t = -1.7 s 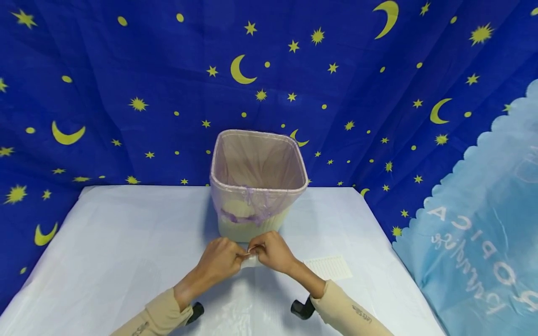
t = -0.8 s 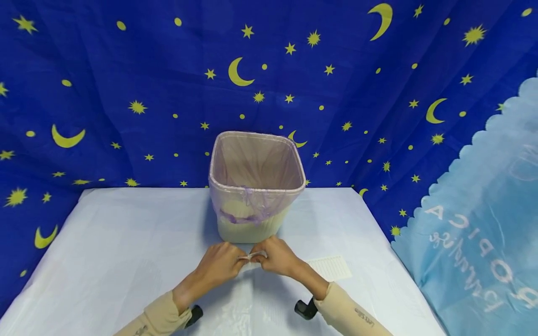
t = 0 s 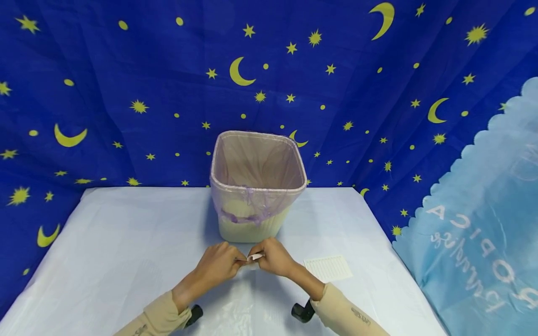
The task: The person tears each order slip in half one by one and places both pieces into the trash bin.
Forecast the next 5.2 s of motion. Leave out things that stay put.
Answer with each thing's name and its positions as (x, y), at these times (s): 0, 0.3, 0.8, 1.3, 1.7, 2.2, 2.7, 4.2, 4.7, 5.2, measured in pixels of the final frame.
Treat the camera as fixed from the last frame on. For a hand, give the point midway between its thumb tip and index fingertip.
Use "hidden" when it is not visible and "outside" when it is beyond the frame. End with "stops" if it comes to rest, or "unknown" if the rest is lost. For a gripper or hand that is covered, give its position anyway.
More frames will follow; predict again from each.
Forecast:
white paper order slip: (251, 259) (252, 263) (253, 265) (246, 257) (248, 260) (250, 258) (251, 258) (255, 235) (258, 191) (259, 165)
left hand: (247, 263) (245, 262) (240, 260) (241, 261) (241, 261) (243, 262) (245, 261) (231, 224) (235, 183) (237, 154)
right hand: (251, 260) (246, 260) (243, 261) (244, 262) (247, 260) (247, 261) (251, 260) (262, 233) (268, 191) (274, 160)

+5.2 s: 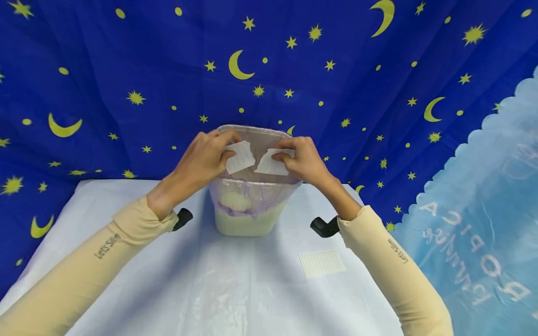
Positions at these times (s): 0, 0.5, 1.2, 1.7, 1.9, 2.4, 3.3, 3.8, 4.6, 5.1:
left hand: (236, 149) (233, 158) (232, 164) (232, 169) (234, 172) (238, 174) (282, 250) (313, 259) (313, 245) (312, 253)
right hand: (272, 155) (265, 161) (269, 169) (265, 171) (264, 172) (273, 183) (294, 203) (302, 217) (317, 236) (316, 246)

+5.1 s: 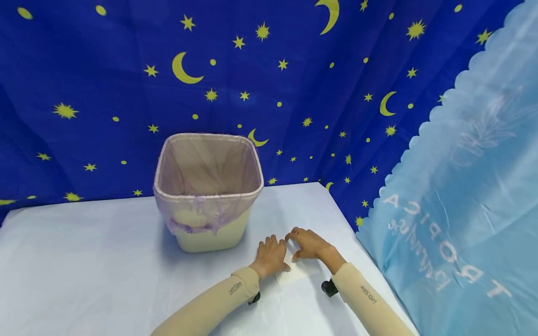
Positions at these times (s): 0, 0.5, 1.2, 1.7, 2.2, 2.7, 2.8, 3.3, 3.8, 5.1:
white paper order slip: (293, 269) (296, 267) (276, 270) (222, 270) (207, 272) stops
left hand: (283, 259) (283, 266) (266, 269) (223, 270) (205, 271) (203, 269) (203, 267) (205, 268) (206, 270) (211, 261)
right hand: (287, 251) (290, 257) (272, 258) (232, 261) (215, 263) (211, 261) (212, 258) (214, 258) (219, 261) (219, 255)

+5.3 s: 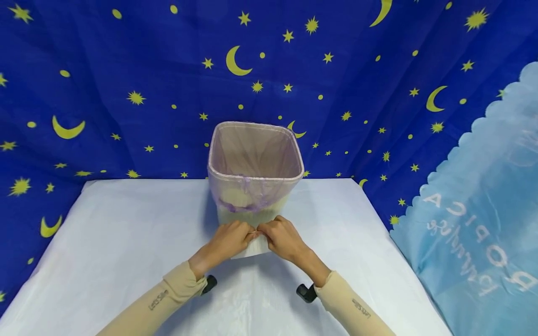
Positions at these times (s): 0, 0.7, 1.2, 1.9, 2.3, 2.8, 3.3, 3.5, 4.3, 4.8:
left hand: (250, 240) (245, 239) (248, 242) (252, 244) (247, 242) (251, 245) (253, 246) (254, 245) (248, 251) (256, 242)
right hand: (262, 235) (256, 235) (253, 237) (255, 242) (258, 239) (258, 240) (254, 238) (255, 237) (258, 246) (257, 242)

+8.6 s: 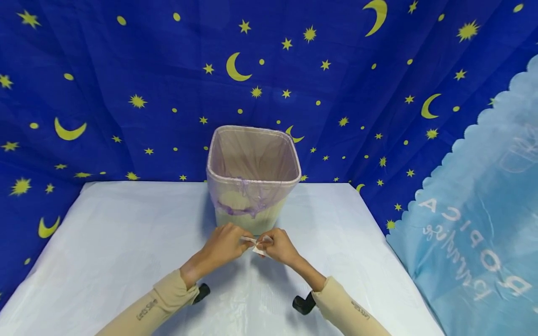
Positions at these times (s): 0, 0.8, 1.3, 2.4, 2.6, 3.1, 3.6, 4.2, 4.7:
white paper order slip: (256, 246) (255, 238) (258, 227) (265, 207) (267, 199) (266, 177) (262, 159) (257, 162) (254, 166)
left hand: (253, 243) (245, 240) (246, 230) (254, 209) (258, 198) (256, 170) (243, 149) (241, 157) (243, 165)
right hand: (255, 247) (261, 235) (264, 217) (273, 196) (274, 189) (275, 168) (273, 151) (266, 153) (261, 164)

